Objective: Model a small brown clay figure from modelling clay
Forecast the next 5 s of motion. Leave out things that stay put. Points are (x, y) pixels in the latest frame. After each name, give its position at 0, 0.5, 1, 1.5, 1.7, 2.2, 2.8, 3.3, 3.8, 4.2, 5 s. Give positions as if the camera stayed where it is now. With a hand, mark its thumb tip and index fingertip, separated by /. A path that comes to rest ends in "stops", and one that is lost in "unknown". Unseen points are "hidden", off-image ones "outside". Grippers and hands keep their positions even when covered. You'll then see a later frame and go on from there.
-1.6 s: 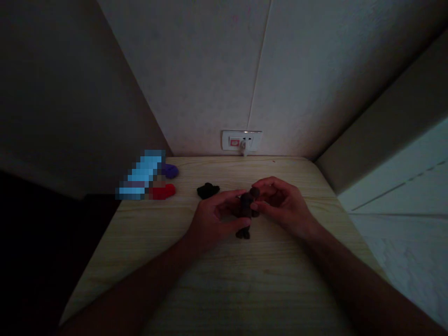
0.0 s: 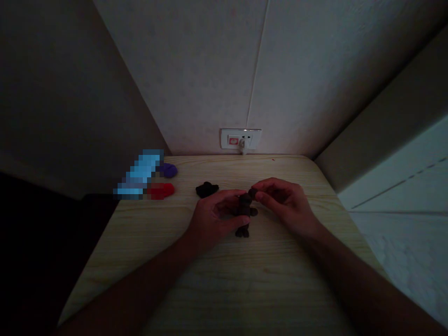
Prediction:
brown clay figure: (244, 211) (244, 215) (245, 220) (244, 220) (244, 220) (244, 219) (245, 220) (245, 222) (244, 220) stops
left hand: (252, 221)/(246, 194) (253, 227)/(249, 196) (251, 230)/(249, 198) (250, 230)/(247, 197) (250, 230)/(248, 197) (250, 230)/(248, 197) (251, 233)/(251, 198) (252, 235)/(252, 199) (251, 232)/(249, 198) stops
right hand: (253, 196)/(252, 190) (256, 201)/(251, 191) (257, 204)/(253, 195) (257, 203)/(252, 193) (257, 203)/(252, 193) (256, 204)/(252, 192) (256, 200)/(253, 195) (255, 202)/(254, 199) (256, 205)/(253, 196) (258, 204)/(252, 195) (257, 202)/(254, 193)

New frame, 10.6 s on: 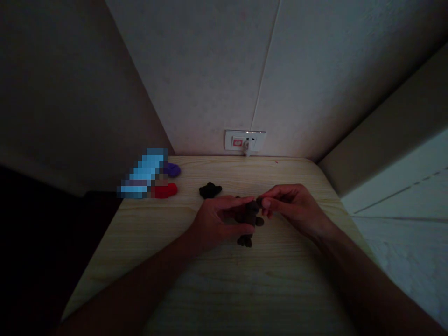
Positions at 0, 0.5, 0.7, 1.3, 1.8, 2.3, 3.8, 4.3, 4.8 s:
brown clay figure: (249, 220) (248, 222) (246, 223) (246, 224) (247, 224) (245, 222) (247, 218) (248, 216) (245, 209)
left hand: (256, 235)/(255, 198) (252, 234)/(254, 197) (252, 230)/(255, 198) (252, 233)/(256, 200) (253, 234)/(257, 200) (250, 226)/(258, 204) (254, 235)/(253, 196) (254, 232)/(252, 194) (252, 223)/(239, 181)
right hand: (261, 204)/(261, 203) (261, 202)/(258, 196) (262, 208)/(258, 197) (262, 209)/(259, 199) (262, 209)/(258, 199) (262, 210)/(258, 196) (261, 203)/(258, 198) (264, 198)/(258, 190) (250, 215)/(247, 192)

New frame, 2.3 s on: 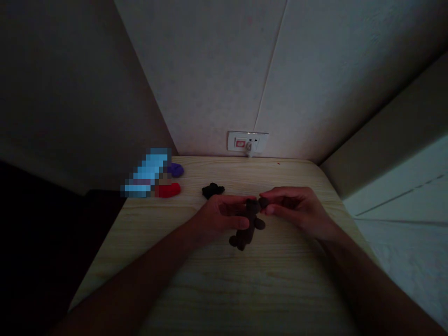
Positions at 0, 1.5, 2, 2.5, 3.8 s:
brown clay figure: (248, 222) (250, 219) (251, 217) (248, 209) (261, 213)
left hand: (253, 226)/(261, 204) (257, 236)/(256, 197) (257, 232)/(254, 194) (254, 223)/(242, 182) (241, 201)/(244, 195)
right hand: (265, 211)/(261, 197) (264, 203)/(261, 198) (267, 199)/(261, 190) (253, 216)/(250, 193) (262, 211)/(259, 187)

